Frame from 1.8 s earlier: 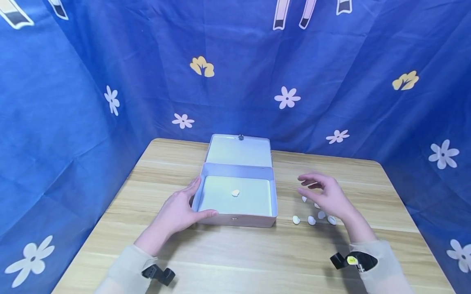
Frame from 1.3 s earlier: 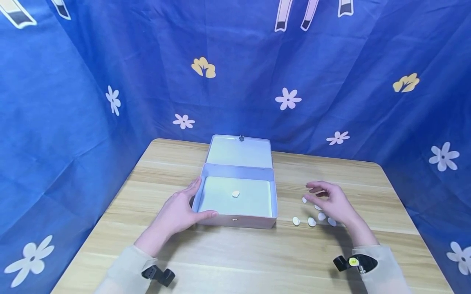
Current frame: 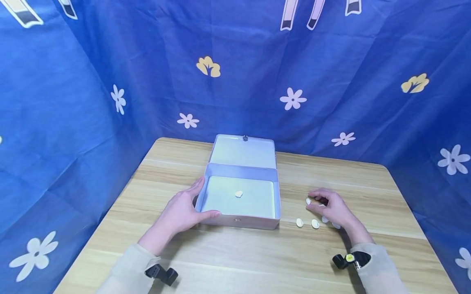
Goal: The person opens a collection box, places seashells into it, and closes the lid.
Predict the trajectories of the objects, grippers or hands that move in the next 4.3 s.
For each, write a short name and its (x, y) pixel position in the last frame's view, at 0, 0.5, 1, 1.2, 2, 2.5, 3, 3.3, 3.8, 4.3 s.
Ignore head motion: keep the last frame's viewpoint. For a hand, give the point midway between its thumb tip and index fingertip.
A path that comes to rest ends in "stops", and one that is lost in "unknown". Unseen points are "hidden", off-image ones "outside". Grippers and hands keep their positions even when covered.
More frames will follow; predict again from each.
small white seashell: (308, 201) (308, 201) (309, 201) (309, 200) (306, 190) (298, 186) (285, 181) (277, 180) (265, 181) (256, 183)
right hand: (296, 201) (295, 204) (295, 203) (295, 201) (293, 192) (283, 187) (271, 183) (263, 183) (250, 183) (240, 185)

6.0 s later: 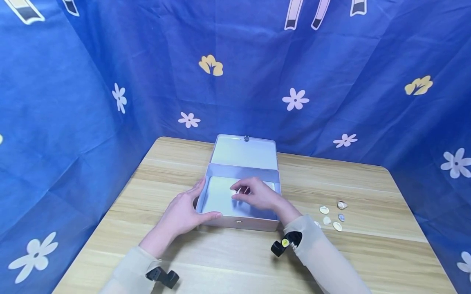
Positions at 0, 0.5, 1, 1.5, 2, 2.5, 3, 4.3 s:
right hand: (220, 195) (220, 193) (222, 192) (240, 188) (270, 186) (291, 183) (311, 188) (329, 203)

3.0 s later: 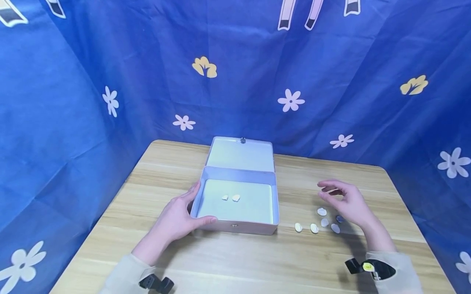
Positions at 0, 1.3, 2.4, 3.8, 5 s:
white and brown conch shell: hidden (341, 207) (342, 207) (327, 193) (285, 184)
right hand: (307, 190) (326, 205) (327, 207) (311, 194) (267, 185)

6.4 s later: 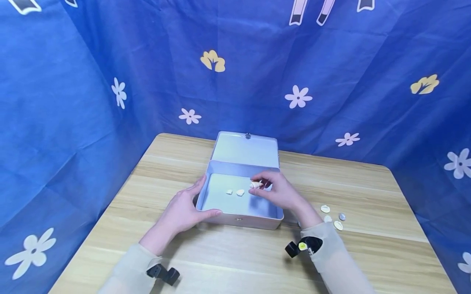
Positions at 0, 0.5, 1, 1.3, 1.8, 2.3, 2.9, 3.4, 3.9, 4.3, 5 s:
white and brown conch shell: (256, 185) (251, 183) (250, 186) (249, 190) (245, 205) stops
right hand: (238, 188) (233, 186) (233, 190) (233, 191) (233, 188) (242, 183) (271, 183) (295, 189) (312, 195) (315, 203) (312, 209)

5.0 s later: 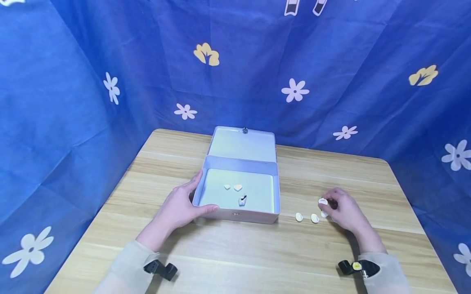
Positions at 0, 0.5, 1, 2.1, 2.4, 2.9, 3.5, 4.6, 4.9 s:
white oval cowrie shell: (323, 202) (323, 186) (310, 172) (263, 150) (253, 152) (240, 157) (237, 166) (237, 193) (237, 193)
right hand: (309, 203) (309, 187) (296, 173) (249, 154) (238, 155) (227, 160) (224, 170) (229, 176) (231, 174)

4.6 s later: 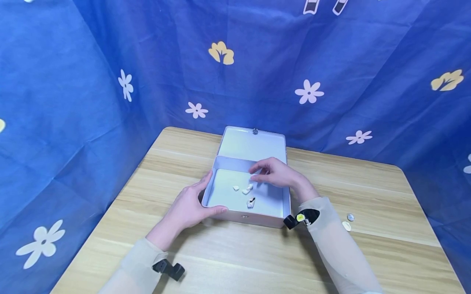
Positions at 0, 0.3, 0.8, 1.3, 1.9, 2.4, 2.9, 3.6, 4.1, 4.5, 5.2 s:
small bluish-gray seashell: (350, 217) (350, 217) (350, 217) (350, 217) (350, 217) (350, 217) (350, 217) (353, 217) (356, 214) (352, 200) (318, 176)
right hand: (239, 177) (241, 174) (247, 172) (263, 174) (297, 185) (323, 199) (338, 213) (338, 216) (340, 214) (335, 199) (301, 175)

